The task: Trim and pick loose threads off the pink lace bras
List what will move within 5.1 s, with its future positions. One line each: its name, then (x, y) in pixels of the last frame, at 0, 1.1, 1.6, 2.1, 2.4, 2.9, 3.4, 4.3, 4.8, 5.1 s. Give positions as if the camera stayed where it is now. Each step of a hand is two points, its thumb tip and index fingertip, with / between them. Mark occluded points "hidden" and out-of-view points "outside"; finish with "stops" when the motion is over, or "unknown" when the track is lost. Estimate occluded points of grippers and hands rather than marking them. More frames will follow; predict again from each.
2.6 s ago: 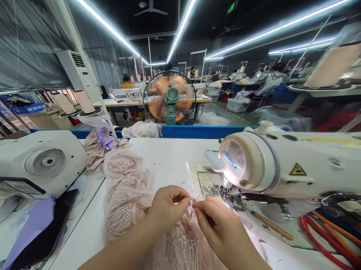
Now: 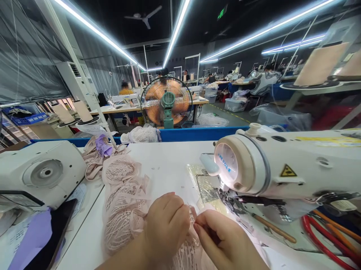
pink lace bra: (179, 255) (172, 262) (173, 257) (176, 259) (179, 261) (179, 265) (182, 269) (186, 269) stops
left hand: (186, 211)/(192, 219) (194, 224)/(190, 222) (189, 218)/(188, 216) (193, 221)/(192, 222) (195, 221)/(200, 224) (193, 223)/(201, 224) (198, 227)/(207, 231) (202, 231)/(212, 236) (204, 232)/(216, 237) (203, 231)/(216, 236)

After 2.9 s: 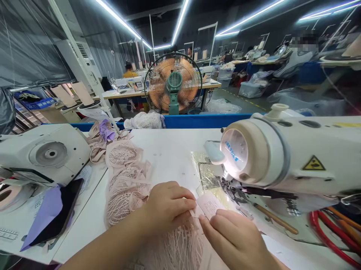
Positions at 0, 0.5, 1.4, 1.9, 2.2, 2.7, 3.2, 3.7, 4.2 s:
pink lace bra: (172, 244) (174, 248) (179, 249) (180, 248) (180, 248) (181, 249) (178, 250) (174, 254) (173, 251)
left hand: (189, 208)/(197, 210) (194, 213)/(203, 217) (198, 216)/(207, 222) (199, 217)/(212, 223) (199, 217)/(212, 222) (197, 221)/(209, 224) (197, 221)/(205, 228) (204, 228)/(208, 235) (202, 228)/(207, 234)
right hand: (208, 226)/(210, 240) (207, 222)/(204, 228) (220, 215)/(216, 225) (218, 214)/(212, 227) (220, 215)/(211, 227) (221, 215)/(211, 226) (219, 214)/(211, 225) (213, 214)/(204, 226) (206, 215)/(203, 227)

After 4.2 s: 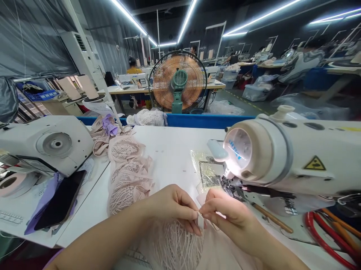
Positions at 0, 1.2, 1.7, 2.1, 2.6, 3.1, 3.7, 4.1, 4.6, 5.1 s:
pink lace bra: (174, 240) (171, 240) (168, 233) (170, 231) (171, 228) (172, 230) (171, 232) (171, 232) (169, 235) (165, 237)
left hand: (202, 220)/(207, 226) (194, 202)/(199, 209) (181, 186)/(189, 191) (189, 191)/(191, 197) (192, 194)/(188, 196) (194, 197)/(190, 202) (197, 196)/(193, 201) (193, 197)/(190, 204) (199, 200)/(194, 204) (198, 199)/(190, 199)
right hand: (207, 209)/(203, 220) (210, 252)/(196, 245) unknown

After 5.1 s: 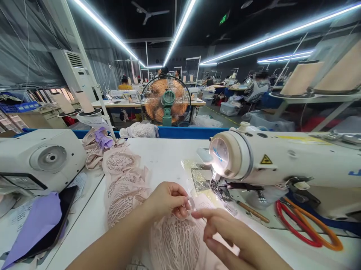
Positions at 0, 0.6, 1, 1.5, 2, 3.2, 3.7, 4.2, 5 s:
left hand: (195, 198)/(189, 201) (191, 199)/(190, 204) (188, 197)/(186, 200) (187, 198)/(186, 203) (188, 196)/(186, 200) (189, 200)/(187, 205) (177, 189)/(179, 195) (185, 195)/(186, 198) (190, 203)/(191, 206)
right hand: (206, 236)/(206, 246) (190, 190)/(191, 197) (194, 200)/(195, 206) (202, 186)/(203, 195) (205, 197)/(207, 207) (206, 190)/(205, 199) unknown

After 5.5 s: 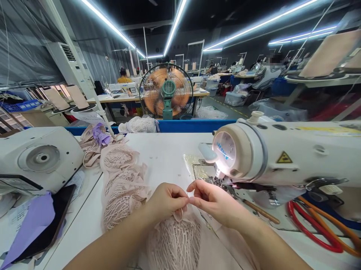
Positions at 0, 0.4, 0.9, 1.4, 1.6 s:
pink lace bra: (169, 238) (170, 242) (171, 240) (170, 244) (172, 246)
right hand: (191, 198)/(193, 199) (198, 186)/(202, 194) (204, 196)/(211, 205) (204, 205)/(207, 215) (195, 199)/(196, 205)

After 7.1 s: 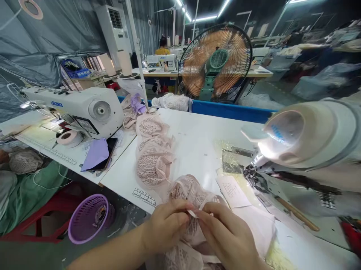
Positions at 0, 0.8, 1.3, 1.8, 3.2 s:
pink lace bra: (182, 214) (177, 194) (176, 193) (185, 178) (178, 185)
left hand: (185, 220)/(192, 224) (152, 135)/(151, 133) (159, 152)/(155, 149) (171, 142)/(161, 145) (192, 161)/(194, 163)
right hand: (201, 215)/(195, 212) (214, 201)/(220, 187) unknown

